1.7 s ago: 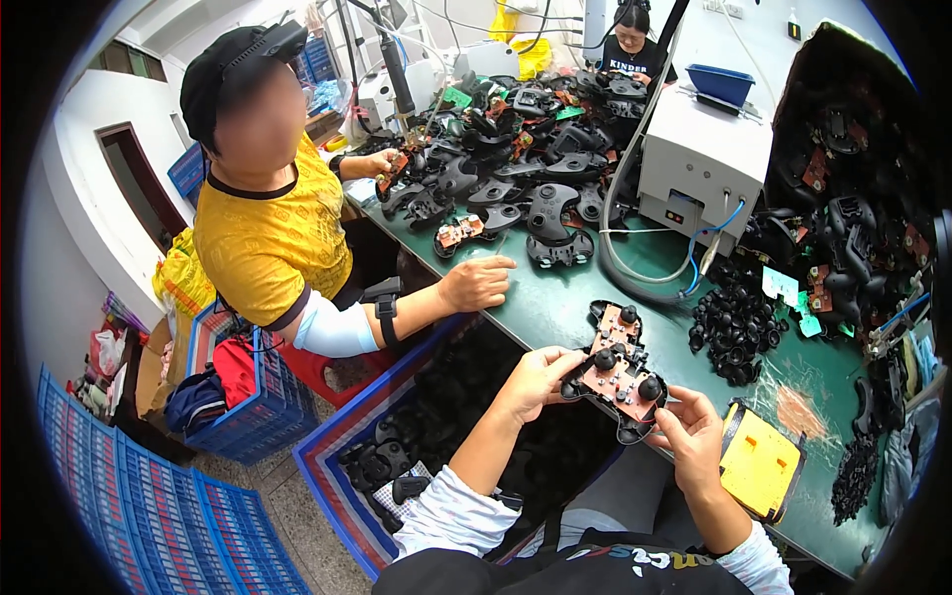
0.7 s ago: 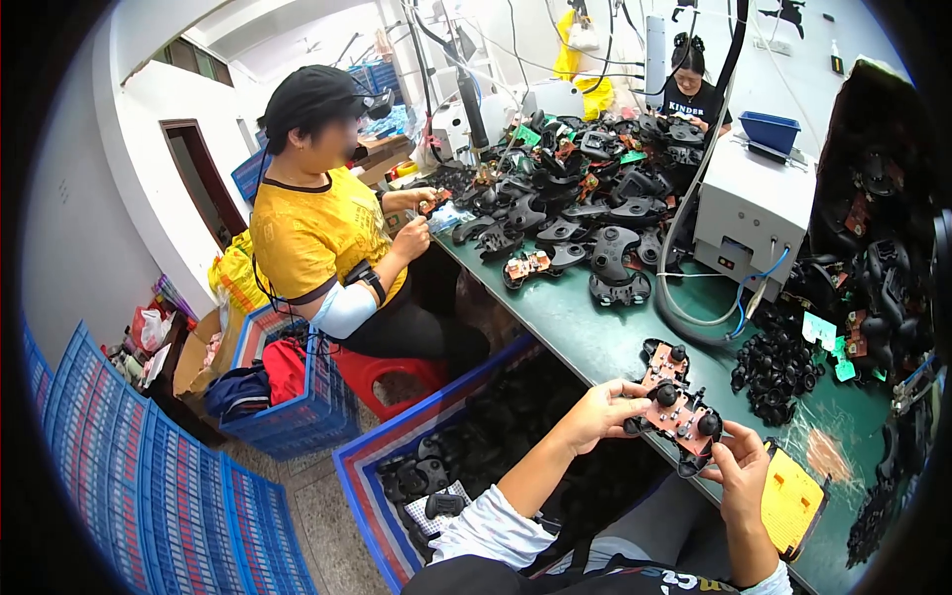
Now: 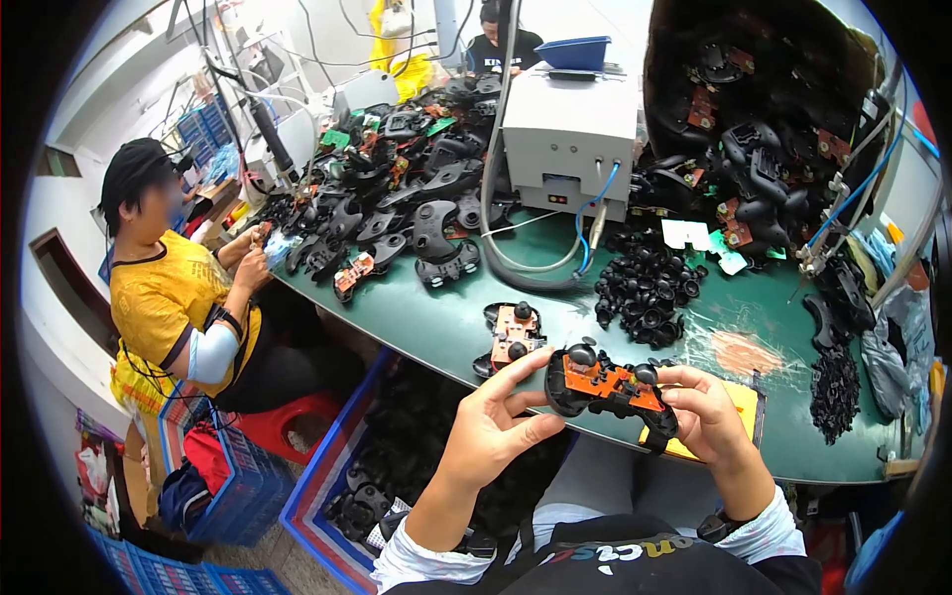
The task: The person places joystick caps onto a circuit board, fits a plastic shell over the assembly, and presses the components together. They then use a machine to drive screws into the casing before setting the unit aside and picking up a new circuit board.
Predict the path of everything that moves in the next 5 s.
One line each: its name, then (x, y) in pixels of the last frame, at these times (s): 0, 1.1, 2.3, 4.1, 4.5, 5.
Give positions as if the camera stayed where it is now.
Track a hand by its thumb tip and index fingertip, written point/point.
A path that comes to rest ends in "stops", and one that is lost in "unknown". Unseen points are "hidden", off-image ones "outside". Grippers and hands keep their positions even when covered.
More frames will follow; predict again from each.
black controller base with orange circuit board: (610, 390) (609, 415) (629, 408) (710, 409) stops
left hand: (559, 420)/(546, 354) (588, 454)/(535, 373) (578, 450)/(540, 363) (631, 387)/(641, 364) (594, 389)/(602, 377) (595, 389)/(604, 377)
right hand: (664, 394)/(648, 374) (666, 401)/(644, 381) (690, 394)/(676, 363) (721, 472)/(705, 442) (812, 471)/(809, 435) (840, 301)/(849, 283)

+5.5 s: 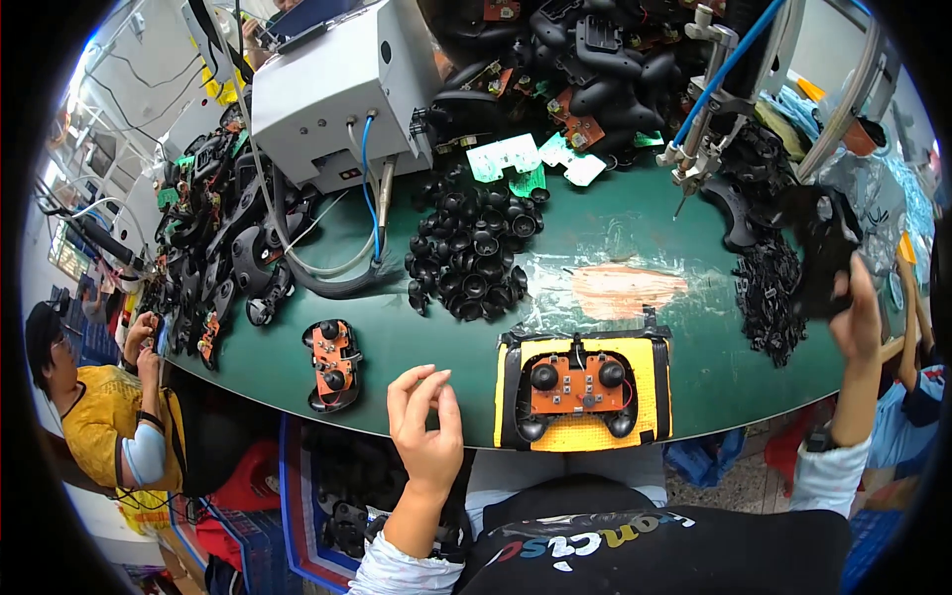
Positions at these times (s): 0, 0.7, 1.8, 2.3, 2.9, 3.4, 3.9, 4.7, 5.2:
black controller base with orange circuit board: (577, 390) (577, 390) (589, 385) (572, 396) (571, 394) (574, 423) (586, 431) (573, 432) (578, 418)
black controller top shell: (821, 245) (674, 478) (690, 333) (585, 384) (573, 389) (575, 415) (587, 425) (574, 426) (579, 410)
left hand: (443, 389)/(446, 375) (662, 518)/(678, 457) (575, 407)/(575, 397) (543, 413)/(511, 346) (558, 422)/(531, 360) (559, 455)/(555, 391) (572, 448)/(569, 407) (569, 443)/(567, 405) (573, 434)/(569, 397)
right hand: (858, 276)/(833, 235) (692, 514)/(737, 441) (698, 374)/(718, 309) (597, 423)/(608, 357) (598, 431)/(595, 365) (586, 446)/(599, 376) (587, 449)/(593, 408) (581, 441)/(584, 408) (602, 422)/(601, 381)

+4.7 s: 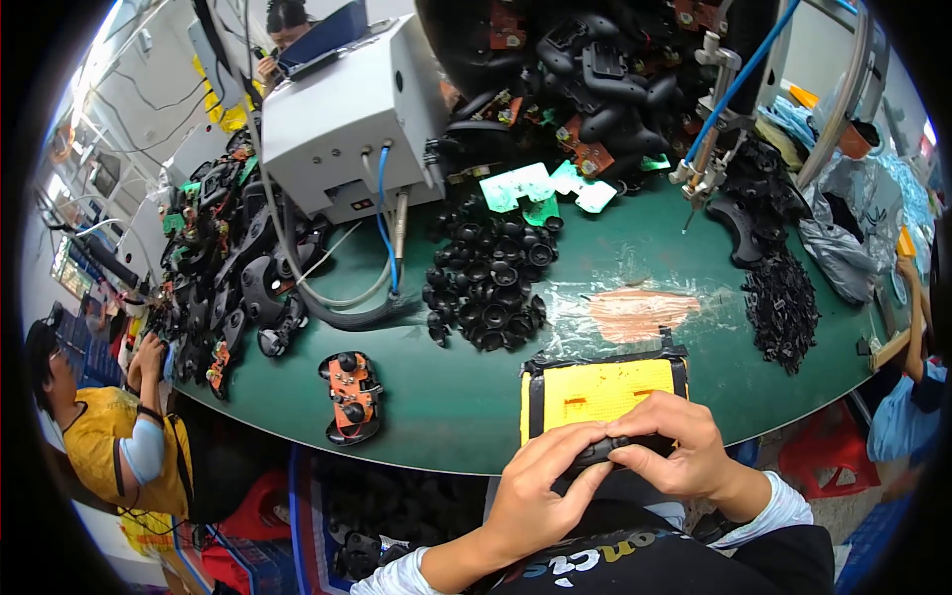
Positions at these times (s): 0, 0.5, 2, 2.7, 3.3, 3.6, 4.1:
black controller base with orange circuit board: (607, 454) (614, 442) (613, 404) (623, 390) (628, 405) (621, 402) (617, 402)
black controller top shell: (607, 448) (612, 432) (608, 415) (617, 401) (624, 414) stops
screwdriver machine with blue hose: (711, 134) (711, 134) (711, 134) (711, 134) (711, 134) (774, 213) (602, 360)
left hand: (601, 465)/(600, 428) (605, 456)/(602, 420) (596, 428)/(584, 400) (581, 426)/(591, 384) (612, 468)/(632, 414) (606, 439)/(652, 405) (604, 439)/(660, 407)
right hand: (613, 462)/(617, 430) (633, 443)/(632, 403) (625, 436)/(633, 398) (639, 409)/(644, 380) (783, 225)/(785, 201) (836, 138)/(797, 122) (705, 420)/(683, 403)

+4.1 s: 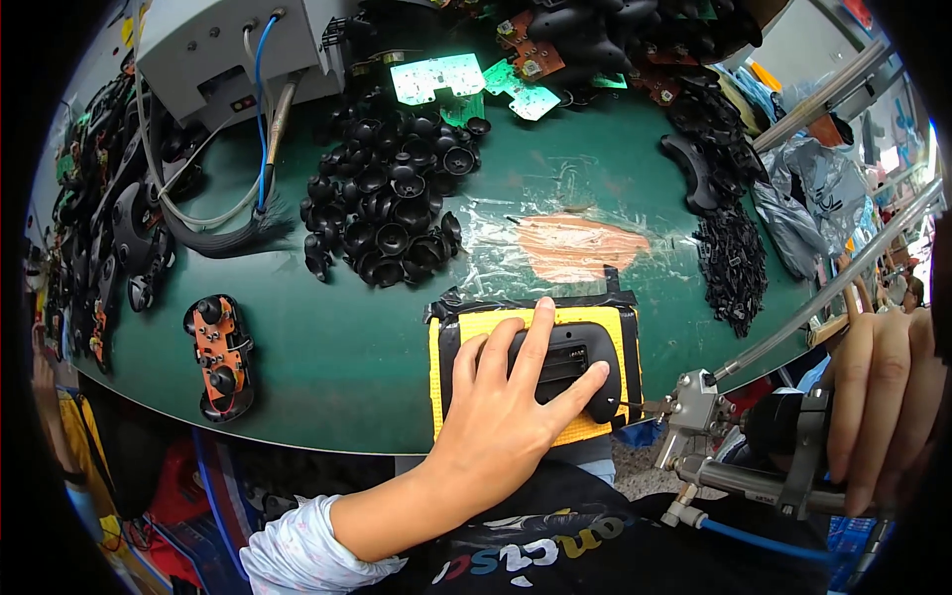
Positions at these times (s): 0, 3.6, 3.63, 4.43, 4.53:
screwdriver machine with blue hose: (773, 439) hidden (855, 58) (837, 40) (837, 40)
left hand: (535, 405)/(607, 369) (505, 457)/(498, 335) (504, 458)/(495, 334) (371, 359)/(363, 314) (370, 362)/(359, 321)

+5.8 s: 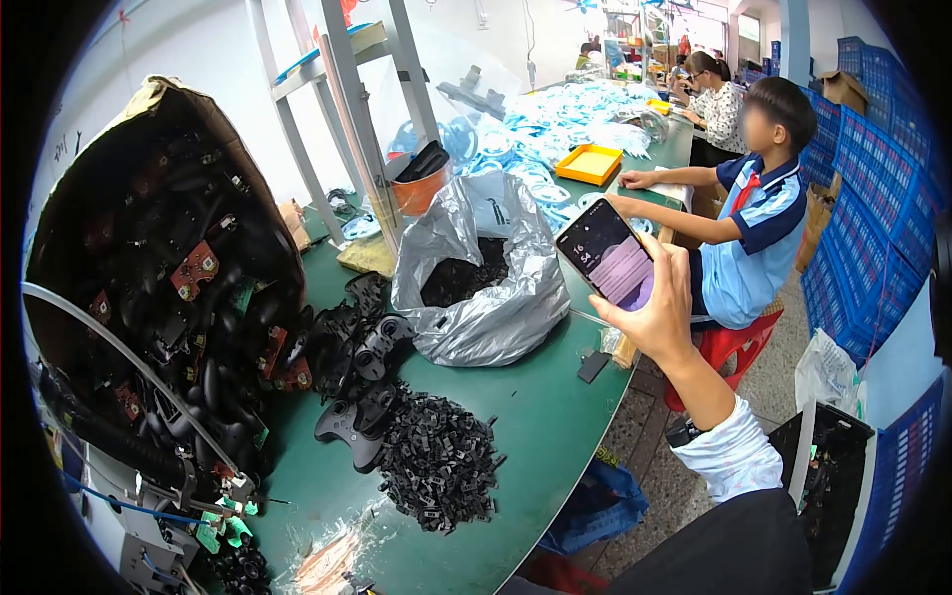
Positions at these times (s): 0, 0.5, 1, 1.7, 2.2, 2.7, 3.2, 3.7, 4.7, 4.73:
smartphone: (610, 259) (602, 261) (592, 259) (586, 281) (579, 302) (579, 302) (579, 302) hidden hidden hidden
black controller bottom shell: hidden hidden hidden hidden hidden hidden hidden (288, 339) outside outside
right hand: (600, 300)/(643, 233) (598, 284)/(622, 252) (610, 265)/(608, 238) outside outside outside/(362, 592) (370, 419)/(359, 391) (303, 334)/(300, 313) outside outside

